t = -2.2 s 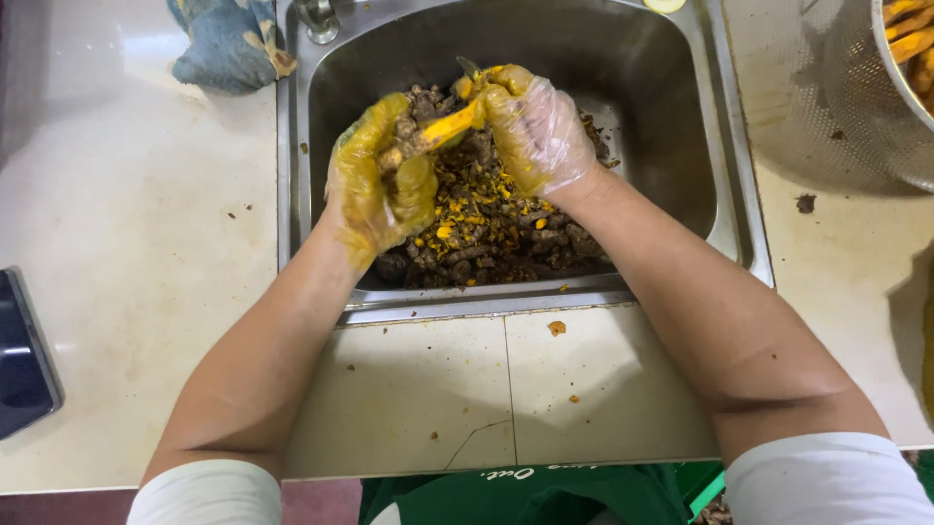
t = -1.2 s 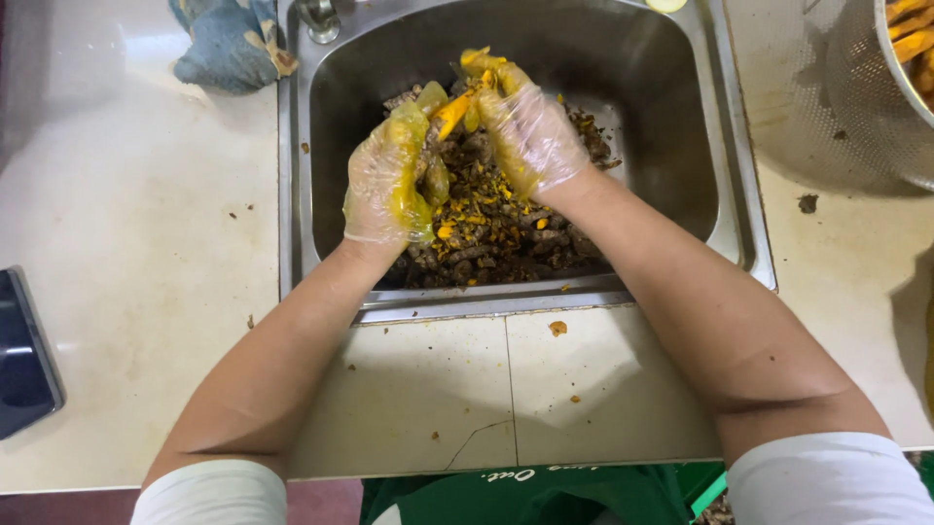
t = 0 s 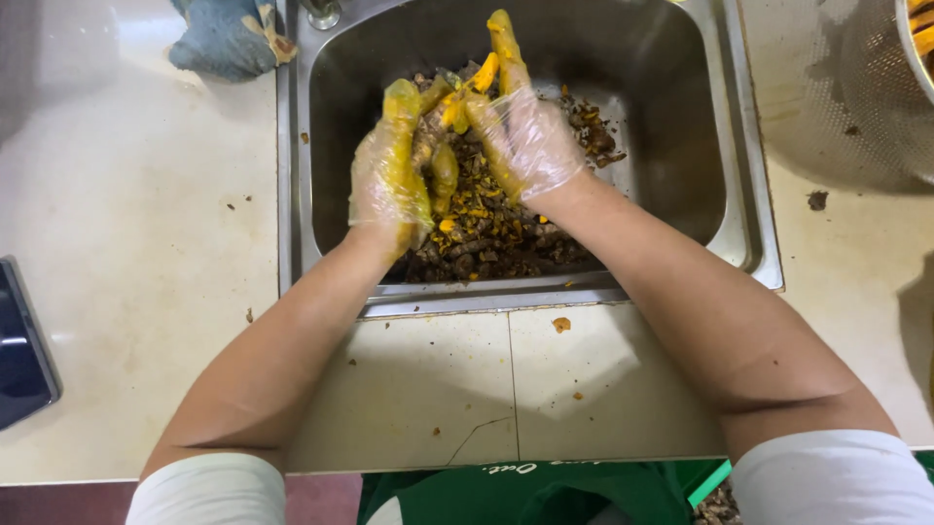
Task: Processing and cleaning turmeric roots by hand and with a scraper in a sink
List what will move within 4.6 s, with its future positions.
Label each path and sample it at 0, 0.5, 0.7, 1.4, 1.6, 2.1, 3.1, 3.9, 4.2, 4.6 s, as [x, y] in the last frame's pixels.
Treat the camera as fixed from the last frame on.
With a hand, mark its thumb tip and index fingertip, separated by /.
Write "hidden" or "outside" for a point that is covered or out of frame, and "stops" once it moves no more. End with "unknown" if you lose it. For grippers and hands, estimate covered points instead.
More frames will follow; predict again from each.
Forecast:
knobby turmeric root: [445, 114] [449, 116] [444, 114] [451, 120] [453, 121] [440, 115] [439, 116] [398, 122] [420, 129] [425, 140]
small scraping knife: [464, 93] [498, 76] [503, 72] [516, 60] [519, 57] [470, 89] [528, 124] [441, 122] [441, 136] [441, 147]
left hand: [396, 91]/[456, 100] [393, 93]/[455, 95] [403, 92]/[448, 118] [405, 97]/[448, 131] [400, 97]/[459, 96] [387, 93]/[438, 108] [400, 83]/[438, 103] [382, 76]/[404, 83] [406, 95]/[424, 119] [412, 101]/[433, 114]
right hand: [468, 100]/[507, 21] [495, 64]/outside [467, 96]/[517, 23] [468, 102]/[477, 127] [519, 55]/[532, 21] [480, 96]/[496, 23] [518, 56]/[462, 79] [454, 131]/[451, 132] [451, 149]/[465, 90] [451, 167]/[462, 112]

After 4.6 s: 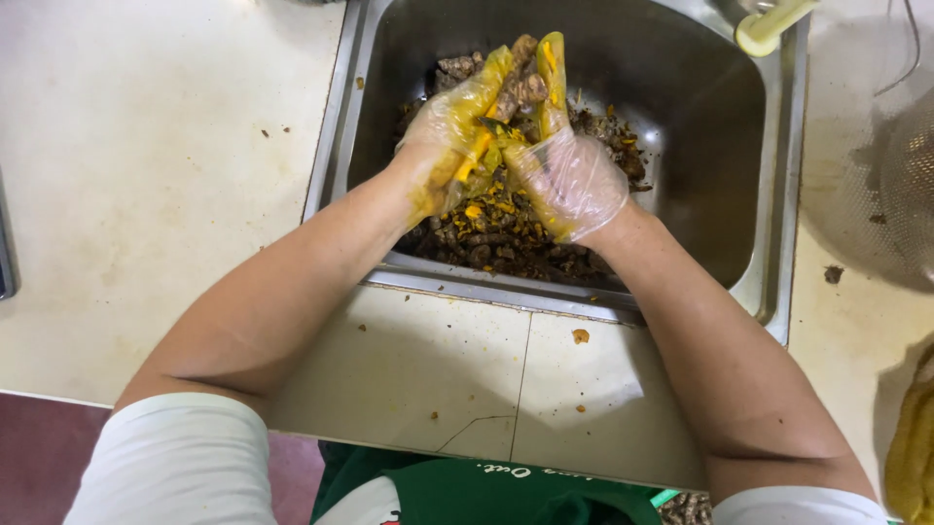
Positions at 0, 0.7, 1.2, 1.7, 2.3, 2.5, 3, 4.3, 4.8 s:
knobby turmeric root: [493, 120] [511, 122] [510, 117] [502, 113] [518, 128] [516, 119] stops
small scraping knife: [504, 131] [524, 114] [522, 108] hidden hidden hidden hidden [534, 99] [525, 106]
left hand: [494, 76]/[509, 95] [500, 107]/[509, 118] [502, 102]/[517, 117] [496, 81]/[522, 119] [509, 111]/[516, 127] [504, 103]/[501, 142] [502, 105]/[508, 137] [520, 99]/[532, 150] [497, 65]/[521, 155]
right hand: [512, 154]/[532, 102] [545, 127]/[558, 108] [546, 113]/[561, 135] [571, 104]/[584, 29] [538, 138]/[540, 68] [548, 115]/[565, 49] [544, 116]/[549, 45] [551, 109]/[545, 42] [547, 109]/[537, 53]

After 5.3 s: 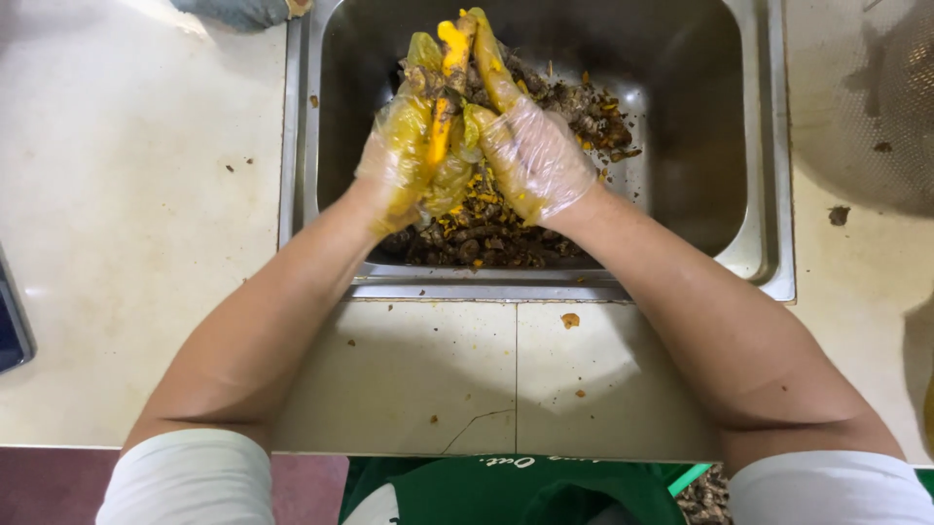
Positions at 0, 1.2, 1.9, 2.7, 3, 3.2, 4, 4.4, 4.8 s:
knobby turmeric root: [447, 96] [454, 116] [490, 132] [490, 120] [485, 88] [487, 88] [485, 90] [494, 92] [484, 69]
small scraping knife: [461, 105] [507, 59] [518, 87] [532, 124] [502, 74] [504, 88] [513, 141] [551, 132] hidden
left hand: [444, 96]/[460, 123] [447, 79]/[483, 125] [473, 117]/[481, 148] [485, 107]/[490, 152] [477, 102]/[476, 126] [473, 100]/[460, 135] [471, 100]/[486, 116] [493, 103]/[481, 124] [486, 86]/[487, 93]
right hand: [480, 115]/[483, 39] [513, 77]/[512, 12] [516, 76]/[519, 55] [525, 63]/[492, 65] [515, 86]/[491, 27] [511, 108]/[492, 36] [499, 112]/[462, 66] [531, 69]/[510, 60] [511, 83]/[527, 8]

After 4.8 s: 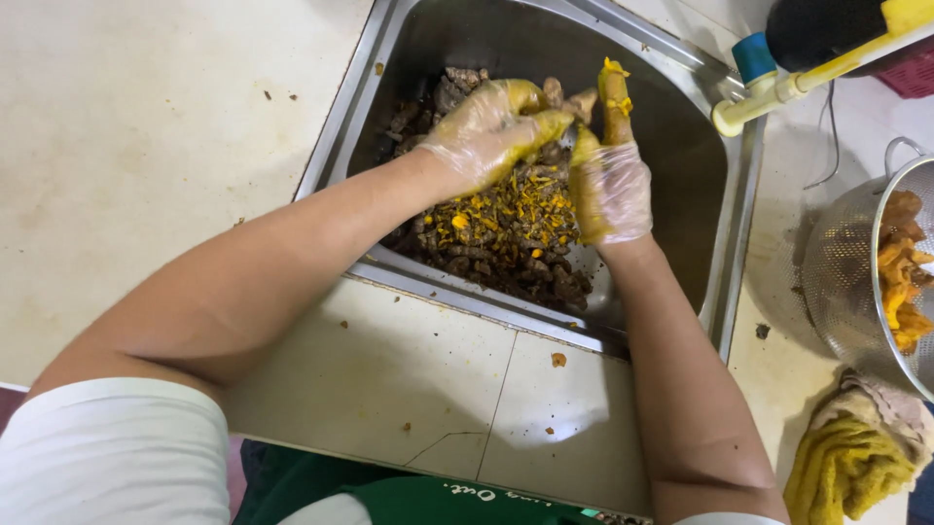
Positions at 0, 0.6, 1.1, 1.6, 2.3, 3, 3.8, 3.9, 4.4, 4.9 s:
knobby turmeric root: [562, 109] [555, 117] [553, 103] [554, 116] [555, 117] [568, 149] [563, 138] [565, 156] [562, 143] [563, 158]
small scraping knife: hidden hidden hidden hidden hidden hidden hidden [595, 124] [588, 143] [582, 159]
left hand: [559, 124]/[554, 130] [524, 161]/[549, 107] [557, 161]/[571, 91] [535, 171]/[564, 90] [539, 162]/[558, 114] [541, 178]/[572, 131] [544, 177]/[570, 145] [552, 188]/[579, 158] [544, 178]/[569, 145] [548, 188]/[554, 167]
right hand: [580, 131]/[612, 76] [552, 148]/[611, 83] [547, 152]/[588, 96] [570, 145]/[592, 96] [568, 135]/[609, 76] [599, 124]/[587, 115] [577, 140]/[592, 105] [599, 126]/[596, 113] [580, 126]/[582, 114] [588, 121]/[588, 129]

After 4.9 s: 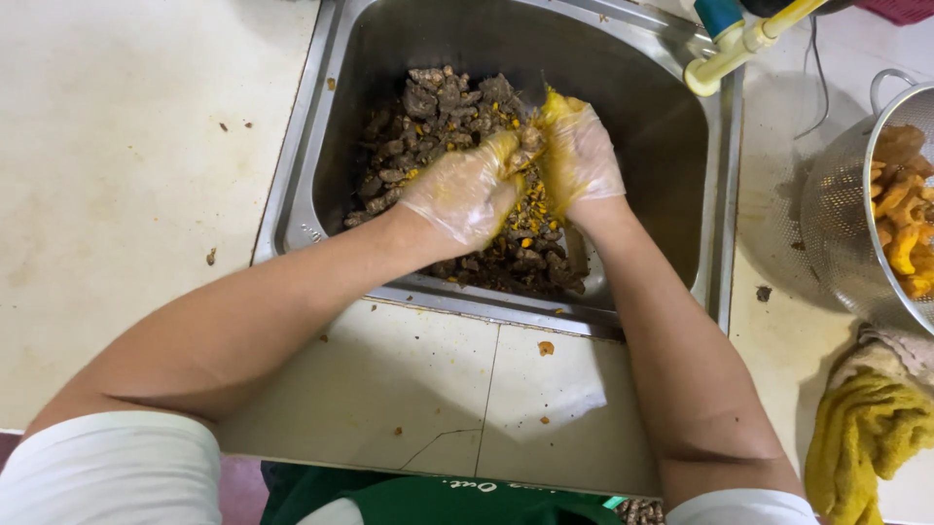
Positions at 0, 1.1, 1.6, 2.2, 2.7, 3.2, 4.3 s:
knobby turmeric root: [525, 146] [523, 123] [525, 120] [522, 119] [521, 115] [527, 120] [526, 110]
small scraping knife: [552, 143] hidden [566, 151] [548, 162] [546, 161] [555, 167] [529, 129]
left hand: [514, 178]/[519, 157] [497, 154]/[517, 107] [493, 154]/[513, 96] [474, 139]/[505, 82] [471, 133]/[507, 77] [494, 142]/[512, 87] [500, 120]/[516, 124]
right hand: [551, 105]/[553, 112] [551, 119]/[549, 90] [576, 109]/[530, 73] [541, 127]/[534, 107] [542, 109]/[533, 121] [544, 116]/[532, 110] [532, 124]/[553, 59]

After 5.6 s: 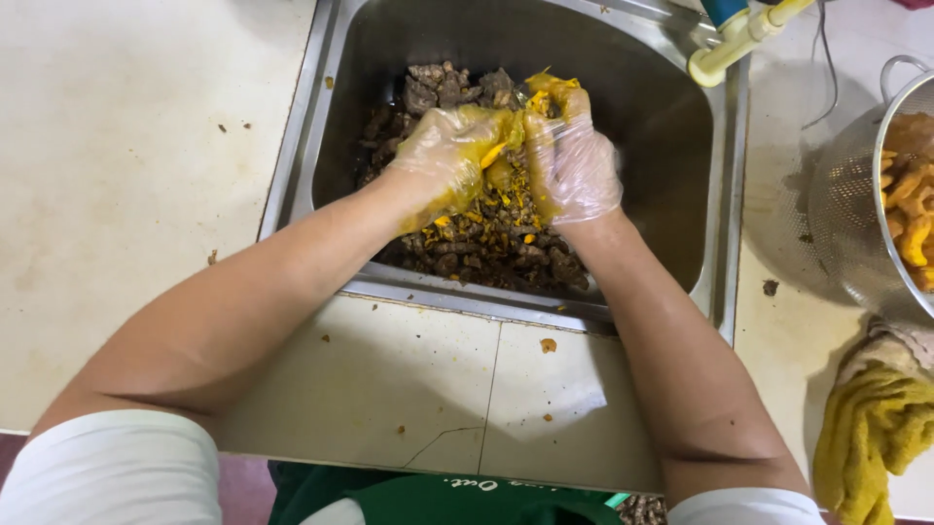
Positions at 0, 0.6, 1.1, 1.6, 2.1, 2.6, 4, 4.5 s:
knobby turmeric root: [514, 128] [499, 121] [509, 132] [510, 134] [511, 123] [513, 123] [534, 137] [500, 106]
small scraping knife: hidden [559, 156] [548, 155] [536, 153] [523, 151] hidden [569, 147] [535, 137]
left hand: [508, 121]/[516, 140] [502, 122]/[506, 128] [502, 112]/[503, 147] [509, 131]/[508, 153] [485, 130]/[479, 156] [506, 127]/[507, 148] [518, 168]/[537, 169] [484, 105]/[502, 114]
right hand: [535, 116]/[542, 89] [556, 92]/[553, 88] [536, 119]/[541, 68] [551, 103]/[543, 90] [521, 146]/[534, 73] [528, 115]/[522, 94] [556, 92]/[541, 111] [530, 119]/[538, 64]

